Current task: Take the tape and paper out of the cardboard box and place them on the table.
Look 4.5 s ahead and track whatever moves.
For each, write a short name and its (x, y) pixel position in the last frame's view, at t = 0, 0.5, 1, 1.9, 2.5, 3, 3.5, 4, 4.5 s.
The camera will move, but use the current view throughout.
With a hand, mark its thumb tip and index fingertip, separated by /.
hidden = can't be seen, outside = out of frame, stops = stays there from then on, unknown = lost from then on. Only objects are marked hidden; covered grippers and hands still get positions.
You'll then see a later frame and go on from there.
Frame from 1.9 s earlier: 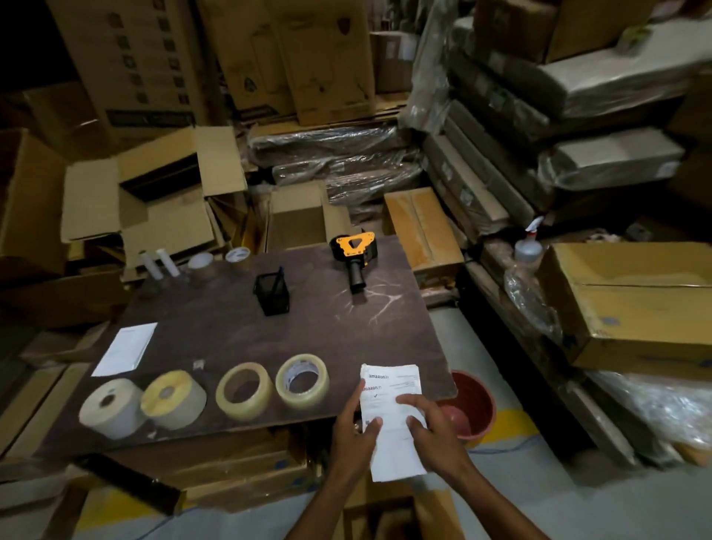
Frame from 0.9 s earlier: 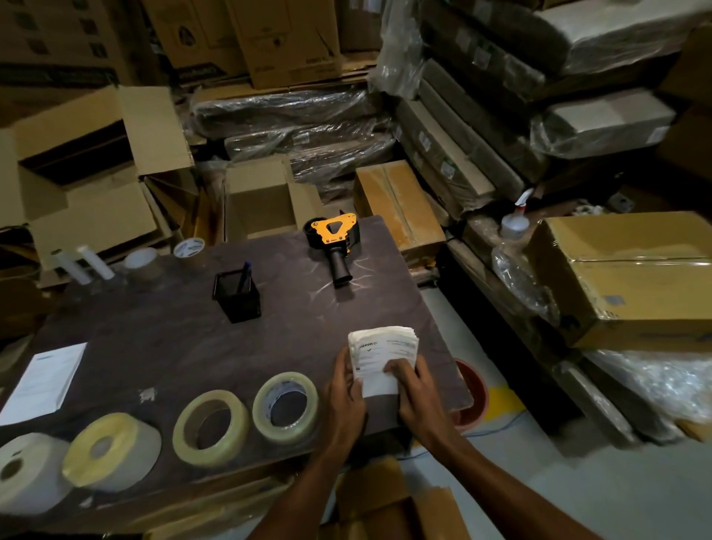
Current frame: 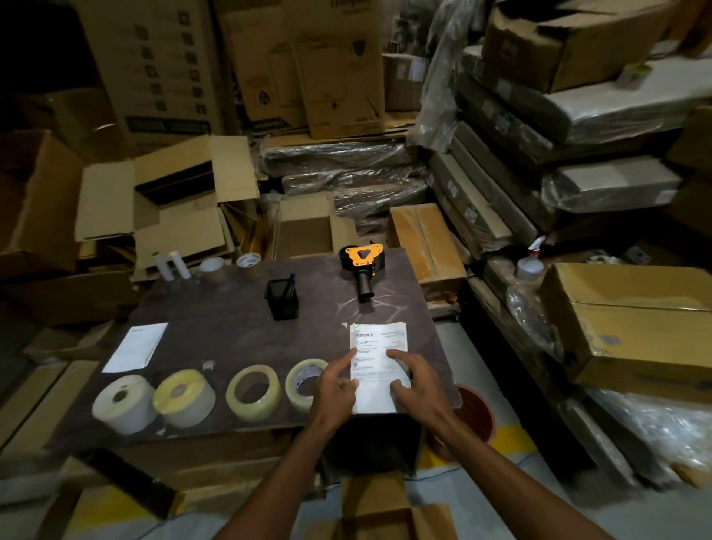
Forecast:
stack of printed paper slips: (378, 366) (329, 368) (223, 332) (146, 345) (149, 349) (135, 338) (137, 345) stops
left hand: (351, 387)/(352, 357) (301, 399)/(296, 364) (177, 349)/(180, 323) (107, 349)/(116, 337) (111, 353)/(121, 342) (122, 343)/(130, 333) (184, 362)/(194, 352) (288, 475)/(299, 458) outside
right hand: (396, 385)/(391, 355) (350, 393)/(341, 355) (216, 344)/(218, 319) (138, 342)/(147, 324) (141, 348)/(153, 332) (151, 336)/(157, 331) (216, 358)/(223, 343) (324, 452)/(323, 439) outside

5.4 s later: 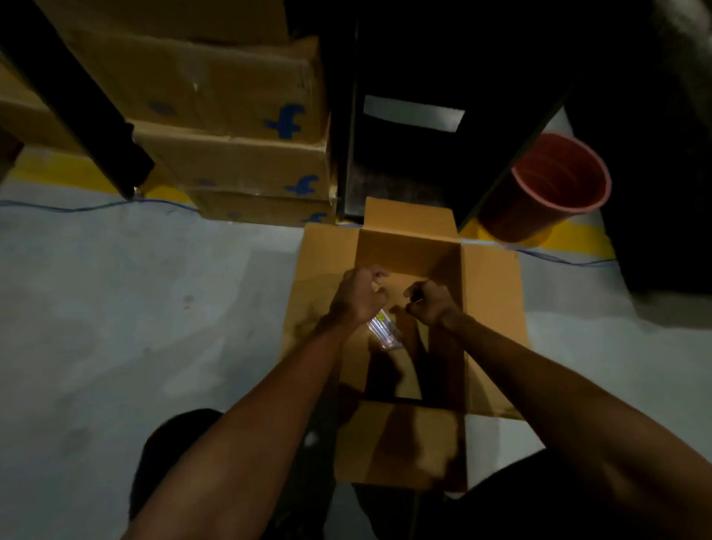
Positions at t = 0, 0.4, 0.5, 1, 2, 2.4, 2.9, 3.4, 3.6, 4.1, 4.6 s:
clear pack of colored pens: (383, 327) (383, 327) (383, 327) (371, 309) (391, 306) (453, 259) outside hidden outside outside outside
left hand: (382, 293)/(388, 276) (361, 289)/(370, 277) (357, 291)/(369, 280) (360, 294)/(371, 281) (365, 286)/(377, 274) (423, 228)/(438, 219) outside unknown
right hand: (407, 310)/(409, 301) (390, 323)/(395, 316) (388, 328)/(392, 318) (375, 338)/(377, 314) (405, 315)/(400, 306) (476, 267)/(477, 244) outside unknown

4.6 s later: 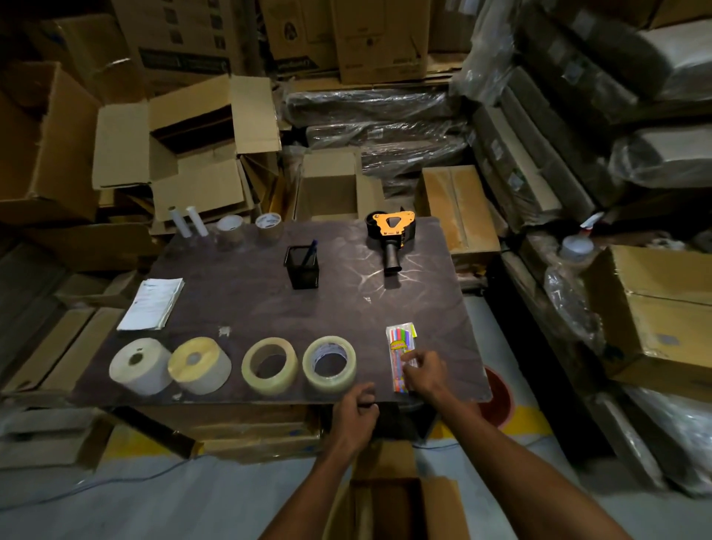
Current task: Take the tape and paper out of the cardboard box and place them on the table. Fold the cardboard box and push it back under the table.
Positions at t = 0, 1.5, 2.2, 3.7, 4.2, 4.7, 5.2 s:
clear pack of colored pens: (403, 357) (404, 391) hidden hidden hidden hidden hidden
small brown cardboard box: (389, 507) (389, 507) (389, 507) outside outside stops
left hand: (373, 411)/(375, 391) outside outside outside outside/(366, 520) (354, 523)/(345, 491) (352, 526)/(343, 495)
right hand: (408, 372)/(404, 363) outside outside outside (409, 537)/(405, 527) (404, 491)/(408, 467) (409, 492)/(413, 463)

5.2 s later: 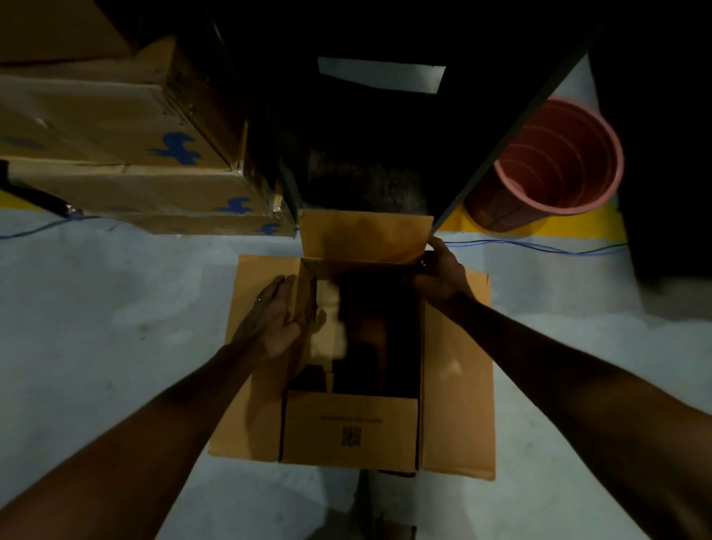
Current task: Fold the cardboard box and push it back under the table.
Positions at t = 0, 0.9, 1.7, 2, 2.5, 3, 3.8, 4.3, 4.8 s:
small brown cardboard box: (357, 356) (350, 379) (372, 403) (406, 399) (411, 390) (375, 387) (364, 372) (382, 313) (387, 225)
left hand: (298, 317)/(288, 273) (240, 412)/(215, 355) (311, 443)/(285, 371) (370, 441)/(349, 379) (363, 428)/(356, 378) (333, 448)/(331, 398) (333, 391)/(331, 342) (341, 345)/(338, 291) (348, 262)/(349, 216)
right hand: (408, 279)/(422, 238) (402, 363)/(405, 311) (470, 413)/(487, 363) (474, 432)/(503, 385) (466, 430)/(499, 384) (382, 462)/(394, 407) (375, 405)/(386, 351) (389, 350)/(403, 299) (388, 273)/(412, 221)

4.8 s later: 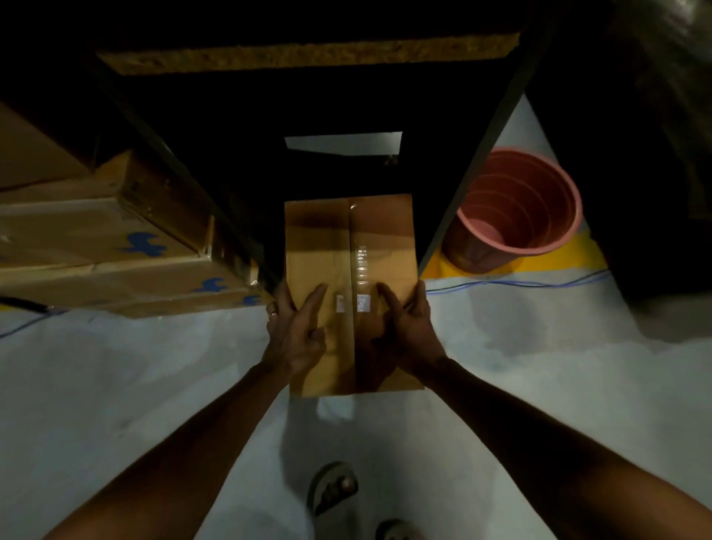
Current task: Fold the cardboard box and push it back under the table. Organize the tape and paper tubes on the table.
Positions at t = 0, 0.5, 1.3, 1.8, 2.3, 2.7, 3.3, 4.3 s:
small brown cardboard box: (353, 295) (352, 294) (347, 235) (348, 238) (346, 234) (340, 239) stops
left hand: (325, 331)/(320, 285) (341, 405)/(335, 322) (312, 319)/(321, 266) (324, 344)/(319, 281) (321, 305)/(315, 239) (320, 302)/(311, 246) unknown
right hand: (367, 338)/(384, 281) (389, 401)/(390, 323) (401, 312)/(391, 276) (403, 338)/(391, 277) (392, 310)/(384, 235) (386, 320)/(382, 247) unknown

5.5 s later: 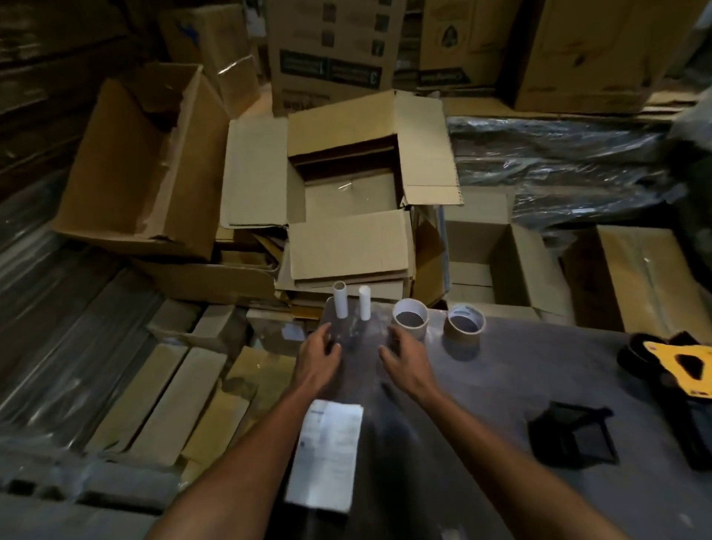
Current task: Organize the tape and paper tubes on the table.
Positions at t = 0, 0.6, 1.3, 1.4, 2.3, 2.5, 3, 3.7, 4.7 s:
white paper tube with brown core: (340, 299) (342, 299) (403, 403) (415, 437) (425, 511) stops
white paper tube: (365, 303) (366, 304) (423, 407) (435, 437) (449, 503) stops
thin brown tape roll: (411, 318) (411, 318) (411, 318) (411, 318) (411, 318) (411, 318) (411, 322) (414, 335) (424, 458)
thin brown tape roll with printed core: (464, 327) (464, 327) (464, 327) (464, 327) (464, 327) (464, 327) (467, 328) (459, 336) (470, 463)
left hand: (339, 346)/(331, 323) (346, 304)/(340, 293) (410, 425)/(402, 411) (422, 450)/(409, 442) (382, 509)/(398, 465) (382, 462)/(391, 427) (419, 345)/(395, 308) (430, 351)/(408, 316) (426, 441)/(420, 450)
right hand: (381, 349)/(382, 332) (362, 307)/(363, 309) (421, 418)/(420, 417) (430, 443)/(429, 444) (474, 509)/(460, 471) (481, 461)/(475, 431) (459, 340)/(493, 322) (445, 339)/(469, 318) (464, 488)/(477, 434)

